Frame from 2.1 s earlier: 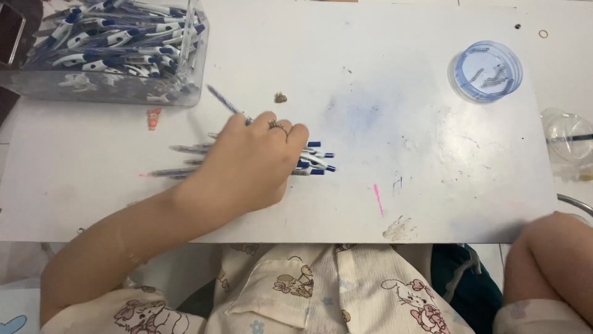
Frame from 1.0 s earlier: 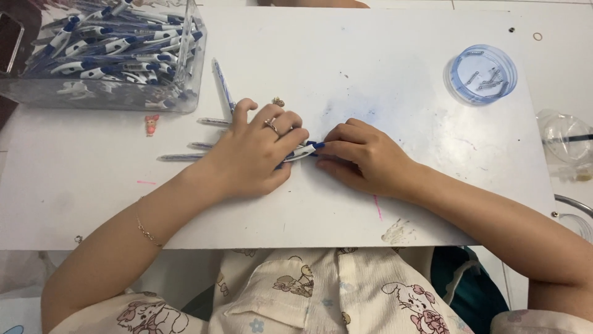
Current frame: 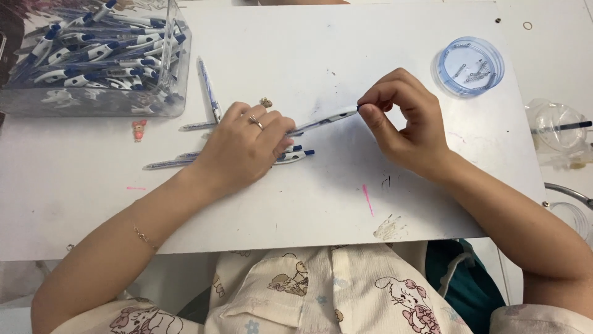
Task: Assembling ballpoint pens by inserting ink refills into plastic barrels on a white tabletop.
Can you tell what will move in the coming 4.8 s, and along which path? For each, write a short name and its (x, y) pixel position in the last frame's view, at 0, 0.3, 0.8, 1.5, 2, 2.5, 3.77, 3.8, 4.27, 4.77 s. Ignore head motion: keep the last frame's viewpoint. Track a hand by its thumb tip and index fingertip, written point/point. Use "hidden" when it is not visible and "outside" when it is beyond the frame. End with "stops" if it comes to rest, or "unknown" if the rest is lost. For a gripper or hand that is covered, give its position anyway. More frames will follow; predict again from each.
clear pen barrel with white clip: (283, 134) (283, 117) (275, 112) (275, 114) (274, 114) (274, 116) (339, 53) (343, 54) (368, 67) (372, 67)
blue pen plunger: hidden (367, 92) (384, 70) hidden hidden (403, 213) stops
thin blue ink refill: hidden hidden hidden hidden hidden (341, 131) (338, 136) (338, 136) (364, 125) (398, 109)
left hand: (295, 141)/(293, 124) (277, 118)/(274, 123) (269, 113)/(267, 119) (277, 105)/(267, 113) (276, 109)/(271, 115) (278, 113)/(275, 116) (327, 55)/(324, 49) (332, 56)/(329, 50) (358, 70)/(357, 50) (346, 125)/(355, 98)
right hand: (364, 100)/(363, 103) (379, 85)/(381, 88) (413, 58)/(409, 60) (343, 126)/(339, 115) (341, 129)/(338, 123) (343, 135)/(339, 128) (342, 134)/(341, 131) (342, 135)/(341, 132) (335, 133)/(338, 134) (416, 54)/(408, 66)

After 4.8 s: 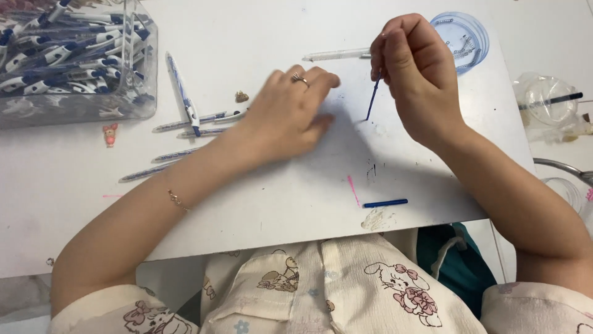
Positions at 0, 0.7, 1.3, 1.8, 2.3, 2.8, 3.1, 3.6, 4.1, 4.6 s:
clear pen barrel with white clip: hidden hidden hidden hidden hidden hidden hidden (259, 171) (257, 162) (261, 158)
blue pen plunger: (385, 202) (385, 202) (380, 196) (361, 86) (357, 64) (356, 69) (363, 101) (364, 98) (372, 116) (371, 117)
thin blue ink refill: (373, 97) (329, 140) (328, 126) (325, 135) (325, 135) (325, 135) (325, 135) (325, 135) (323, 139) (320, 143)
left hand: (325, 116)/(333, 87) (327, 126)/(320, 119) (327, 118)/(310, 116) (311, 119)/(297, 114) (248, 157)/(243, 152) (247, 151)/(249, 148) (250, 151)/(248, 152) (279, 153)/(295, 146) (265, 137)/(283, 148) (319, 170)/(298, 132)

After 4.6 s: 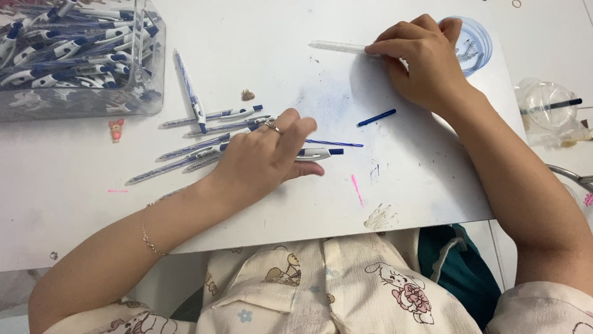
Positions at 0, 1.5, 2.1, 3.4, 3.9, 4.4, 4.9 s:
clear pen barrel with white clip: (267, 156) (257, 132) (236, 106) (250, 115) (281, 122) (335, 66) (344, 62)
thin blue ink refill: hidden hidden (351, 75) (327, 136) stops
left hand: (324, 169)/(304, 131) (302, 125)/(326, 133) (256, 98)/(289, 101) (296, 119)/(305, 126) (311, 123)/(322, 128) (238, 114)/(244, 109) (235, 109)/(249, 101)
right hand: (387, 54)/(368, 53) (342, 150)/(342, 132) (391, 75)/(395, 80) (435, 60)/(411, 39) (334, 128)/(325, 107) (367, 77)/(364, 66) (380, 63)/(375, 48)

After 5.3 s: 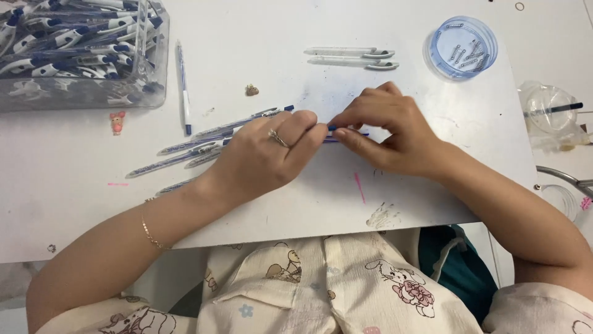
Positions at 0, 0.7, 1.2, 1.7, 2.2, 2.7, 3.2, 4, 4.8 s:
clear pen barrel with white clip: (264, 144) (263, 137) (261, 153) (260, 154) (259, 155) (256, 107) (259, 112) (243, 97) (253, 114)
blue pen plunger: hidden (333, 120) (333, 129) (332, 128) (339, 123) (366, 113) stops
left hand: (306, 121)/(314, 132) (301, 118)/(317, 119) (304, 139)/(320, 127) (298, 137)/(323, 124) (302, 134)/(322, 133) (301, 116)/(319, 125) (316, 124)/(331, 129) (301, 105)/(311, 113) (312, 120)/(330, 128)
right hand: (335, 134)/(331, 132) (350, 127)/(348, 111) (347, 118)/(340, 119) (341, 126)/(343, 123) (358, 114)/(362, 114) (367, 105)/(372, 95) (334, 137)/(331, 133) (371, 135)/(375, 134) (442, 41)/(441, 28)

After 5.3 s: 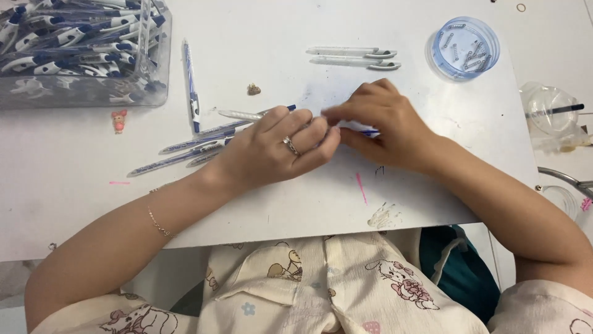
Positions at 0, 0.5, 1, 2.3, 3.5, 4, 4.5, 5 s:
clear pen barrel with white clip: (275, 120) (344, 70) (341, 75) stops
clear pen barrel with white clip: hidden hidden (263, 121) (261, 111) (253, 103) (279, 112) (291, 112) (345, 63)
left hand: (324, 125)/(332, 131) (264, 112)/(266, 102) (293, 112)/(295, 115) (281, 106)/(319, 112) (302, 118)/(305, 126) (312, 119)/(312, 128) (303, 108)/(305, 120) (262, 127)/(262, 118)
right hand: (335, 130)/(327, 115) (393, 70)/(391, 69) (346, 121)/(343, 106) (361, 121)/(352, 117) (427, 61)/(412, 50) (352, 107)/(336, 99) (341, 112)/(338, 106) (386, 68)/(383, 48)

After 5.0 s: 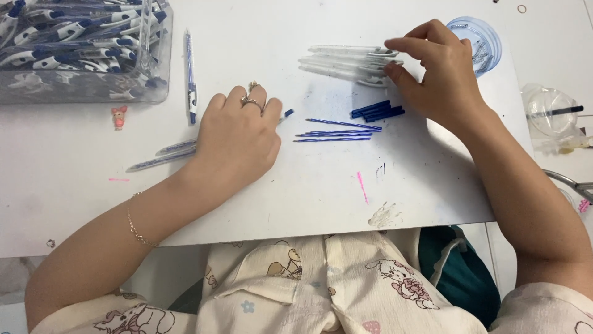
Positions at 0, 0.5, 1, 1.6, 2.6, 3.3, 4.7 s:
clear pen barrel with white clip: (227, 144) (268, 132) (266, 130) (273, 117) (259, 99) (267, 105) (344, 78)
blue pen plunger: hidden hidden (339, 117) (370, 103) stops
left hand: (263, 126)/(263, 117) (292, 117)/(301, 125) (297, 110)/(298, 123) (299, 111)/(339, 114) (302, 104)/(328, 118) (309, 110)/(321, 119) (262, 148)/(253, 143)
right hand: (389, 68)/(386, 48) (339, 125)/(337, 123) (341, 108)/(350, 107) (373, 100)/(367, 93) (373, 112)/(361, 113) (463, 36)/(461, 26) (381, 74)/(378, 59)

